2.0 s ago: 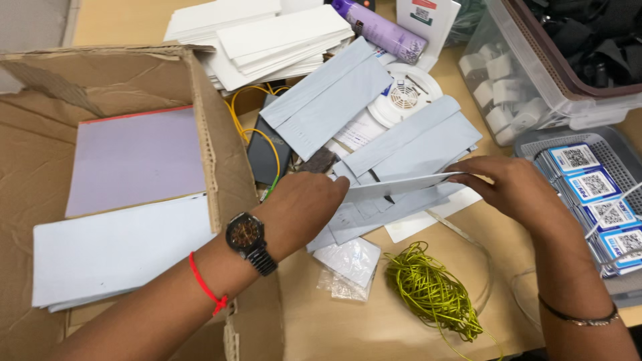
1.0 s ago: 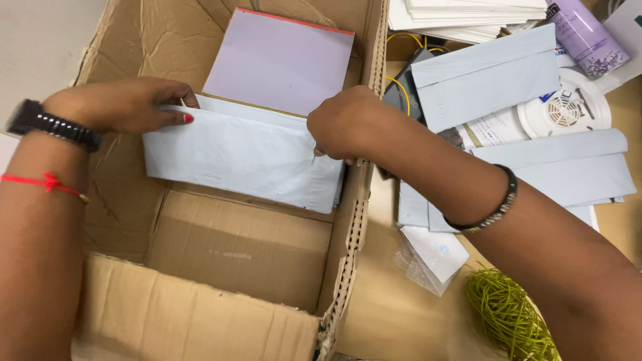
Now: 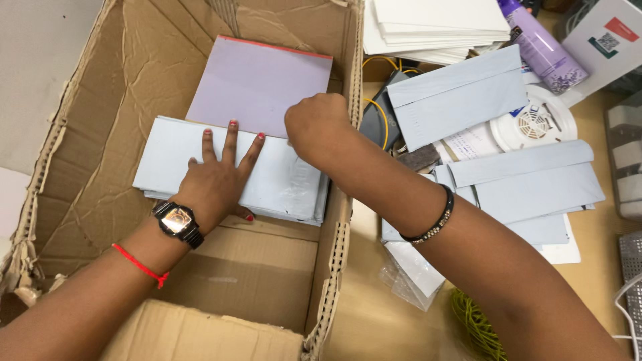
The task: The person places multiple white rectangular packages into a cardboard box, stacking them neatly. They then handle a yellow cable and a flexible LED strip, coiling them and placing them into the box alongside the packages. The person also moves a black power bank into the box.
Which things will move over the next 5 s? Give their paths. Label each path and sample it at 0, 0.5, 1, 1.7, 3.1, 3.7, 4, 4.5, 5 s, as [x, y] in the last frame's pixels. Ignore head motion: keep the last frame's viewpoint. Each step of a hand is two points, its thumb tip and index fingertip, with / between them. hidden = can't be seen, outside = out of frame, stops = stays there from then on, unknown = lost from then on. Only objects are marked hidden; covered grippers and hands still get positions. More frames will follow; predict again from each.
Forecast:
pale blue-white flat package: [233, 168] [256, 160] stops
pale blue-white flat package: [457, 97] [457, 97] [476, 91] [582, 114] [575, 188] [550, 195] [520, 199] [572, 158] [160, 114]
left hand: [252, 224]/[260, 134] [303, 174]/[293, 89] [411, 197]/[414, 152] [474, 201]/[491, 84] [449, 167]/[447, 159] [484, 188]/[522, 165] [448, 196]/[466, 191] [465, 124]/[463, 113] [35, 52]/[34, 30]
right hand: [295, 142]/[304, 133] [459, 71]/[459, 62] [471, 83]/[469, 73] [560, 111]/[570, 106] outside [545, 224]/[547, 205] [562, 229]/[560, 219] [613, 203]/[614, 191] [295, 133]/[306, 109]

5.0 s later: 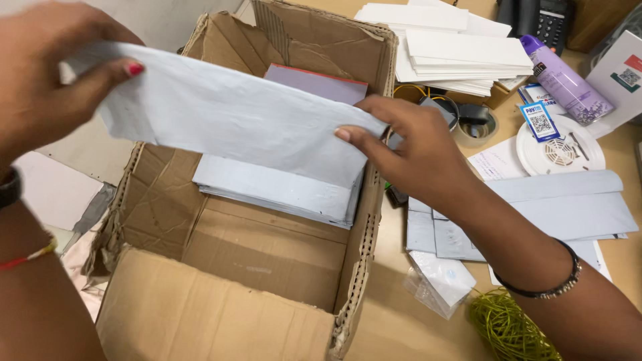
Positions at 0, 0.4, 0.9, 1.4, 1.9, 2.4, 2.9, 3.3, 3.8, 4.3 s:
pale blue-white flat package: [236, 115] [268, 176] [269, 174] [286, 168] stops
pale blue-white flat package: [552, 208] [552, 208] [552, 208] [552, 208] [546, 200] [551, 196] [547, 208] [518, 229] [509, 243] [528, 252]
left hand: [142, 64]/[140, 47] [220, 147]/[220, 134] [230, 142]/[219, 126] [250, 118]/[240, 85] [503, 212]/[522, 180] [537, 248]/[561, 150] [518, 189]/[526, 184] [497, 196]/[502, 190] [506, 199]/[530, 187] [498, 222]/[506, 221]
right hand: [340, 139]/[350, 119] [329, 177]/[354, 171] [346, 168]/[352, 164] [445, 115]/[451, 88] [541, 190]/[549, 170] [584, 184]/[595, 180] [626, 223]/[630, 205] [610, 238]/[615, 235] [588, 249]/[587, 249] [634, 250]/outside

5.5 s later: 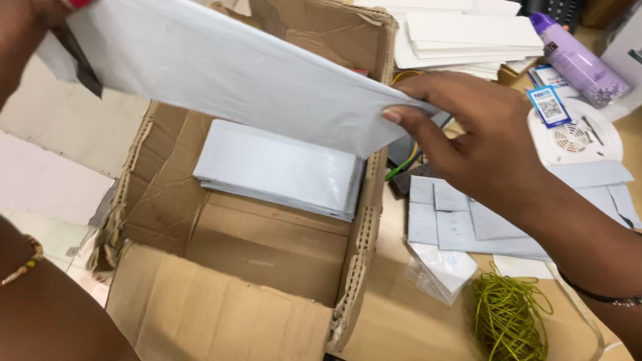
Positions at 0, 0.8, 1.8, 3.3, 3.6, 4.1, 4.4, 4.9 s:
pale blue-white flat package: [236, 75] [262, 169] [251, 170] [266, 163] stops
pale blue-white flat package: [592, 196] [592, 196] [592, 196] [539, 198] [558, 210] [611, 197] [597, 204] [550, 206]
left hand: [118, 23]/[109, 10] [213, 130]/[201, 120] [217, 204]/[243, 133] [476, 210]/[501, 157] [514, 222]/[533, 143] [543, 187]/[542, 182] [543, 177]/[543, 166] [499, 174]/[496, 159]
right hand: [389, 115]/[396, 98] [323, 154]/[339, 143] [312, 171]/[290, 141] [551, 180]/[552, 173] [590, 172]/[594, 168] outside outside [618, 222]/[628, 227]

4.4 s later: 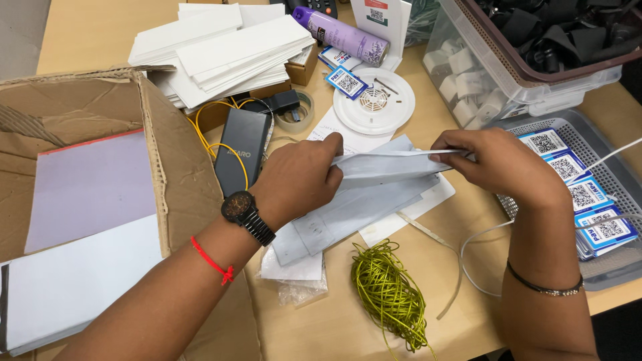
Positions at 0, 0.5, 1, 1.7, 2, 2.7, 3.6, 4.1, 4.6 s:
pale blue-white flat package: [386, 165] [368, 178] [394, 167] [376, 170] [366, 151] outside [94, 284] [76, 291] [76, 291]
pale blue-white flat package: [371, 204] [371, 204] [371, 204] [371, 204] [371, 204] [371, 204] [371, 204] [371, 204] [356, 191]
left hand: [333, 168]/[331, 157] [314, 174]/[305, 162] [347, 178]/[355, 171] [323, 165]/[338, 158] [282, 156]/[298, 146] outside [8, 270]/outside [4, 255]/outside [310, 211]/[293, 179]
right hand: [442, 161]/[436, 152] [416, 167]/[426, 165] [422, 134]/[431, 120] [425, 168]/[419, 160] [441, 153]/[431, 139] [58, 218]/[74, 181] [157, 247]/[167, 217] [163, 190]/[149, 166] [358, 179]/[349, 165]

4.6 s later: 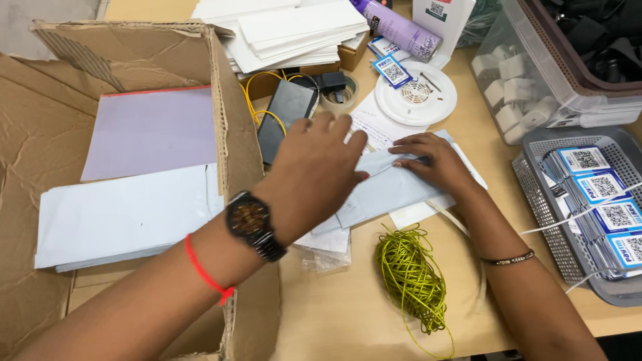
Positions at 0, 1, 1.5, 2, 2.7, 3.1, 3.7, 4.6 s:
pale blue-white flat package: [391, 180] [427, 165] [412, 167] [407, 182] [372, 84] outside [123, 232] [135, 223]
pale blue-white flat package: [326, 223] [326, 223] [326, 223] [326, 223] [326, 223] [326, 223] [326, 223] [367, 192]
left hand: [363, 179]/[353, 146] [365, 170]/[354, 164] [358, 161]/[347, 156] [370, 173]/[372, 171] [278, 89]/[269, 71] unknown
right hand: [399, 166]/[392, 152] [480, 158]/[482, 154] [422, 177]/[416, 163] [440, 176]/[440, 166] [465, 119]/[468, 113] [159, 152]/[167, 124] [207, 198]/[221, 175] [388, 184]/[381, 157]

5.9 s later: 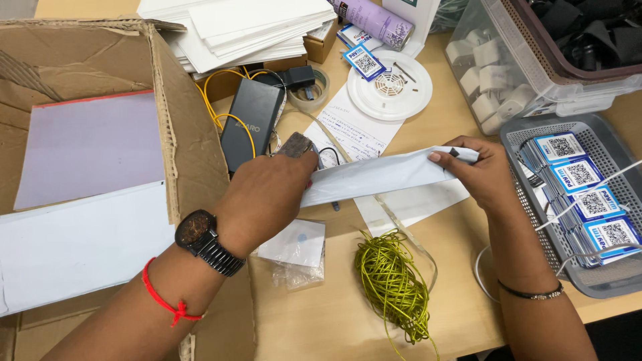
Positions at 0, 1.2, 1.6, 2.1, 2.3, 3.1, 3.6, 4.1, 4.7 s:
pale blue-white flat package: [376, 175] [371, 182] [383, 177] [255, 106] outside [75, 256] [59, 265] [68, 253] [22, 277]
left hand: [303, 182]/[305, 175] [317, 197]/[320, 193] [303, 189]/[310, 188] [47, 66]/[16, 71] outside outside [81, 290]/[50, 217] [82, 268]/[59, 210] [229, 225]/[200, 170]
right hand: [435, 155]/[440, 152] [408, 182]/[406, 174] [450, 171]/[444, 160] [414, 115]/[432, 105] [201, 125]/[210, 80] [163, 222]/[181, 194] [171, 221]/[185, 196] [119, 219]/[133, 193] [267, 134]/[221, 117]

